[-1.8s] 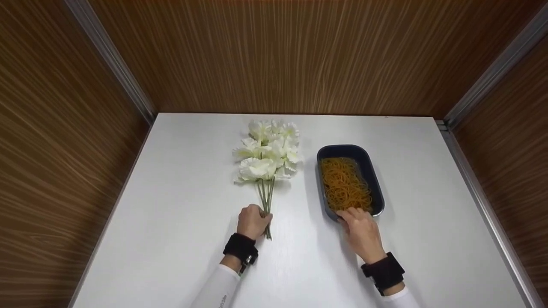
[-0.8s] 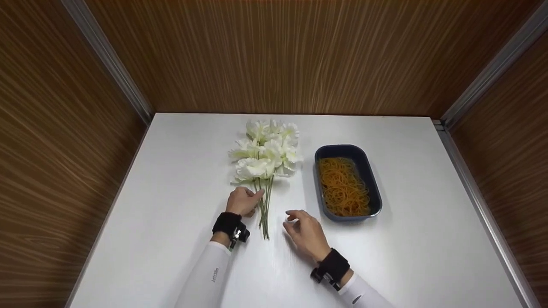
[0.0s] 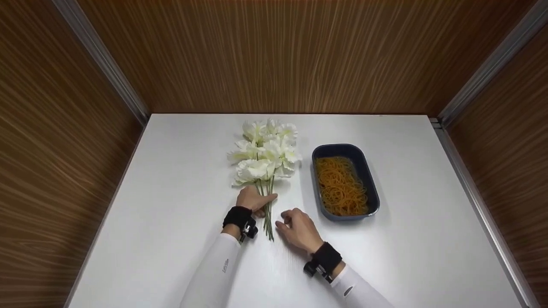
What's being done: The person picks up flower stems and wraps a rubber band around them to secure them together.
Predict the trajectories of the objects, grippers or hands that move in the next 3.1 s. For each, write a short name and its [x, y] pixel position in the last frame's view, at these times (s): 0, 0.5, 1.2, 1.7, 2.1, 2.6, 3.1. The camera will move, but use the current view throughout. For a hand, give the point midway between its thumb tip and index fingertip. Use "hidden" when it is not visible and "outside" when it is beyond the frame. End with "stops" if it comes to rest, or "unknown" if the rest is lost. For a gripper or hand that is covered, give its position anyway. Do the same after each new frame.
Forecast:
bunch of white artificial flowers: [264, 164] [266, 166] [257, 162] [253, 154] [249, 156] [245, 162] [234, 167]
left hand: [275, 197] [280, 203] [284, 196] [288, 191] [284, 183] [280, 181] [269, 186]
right hand: [284, 219] [279, 222] [283, 215] [291, 211] [295, 216] [302, 221] [299, 221]

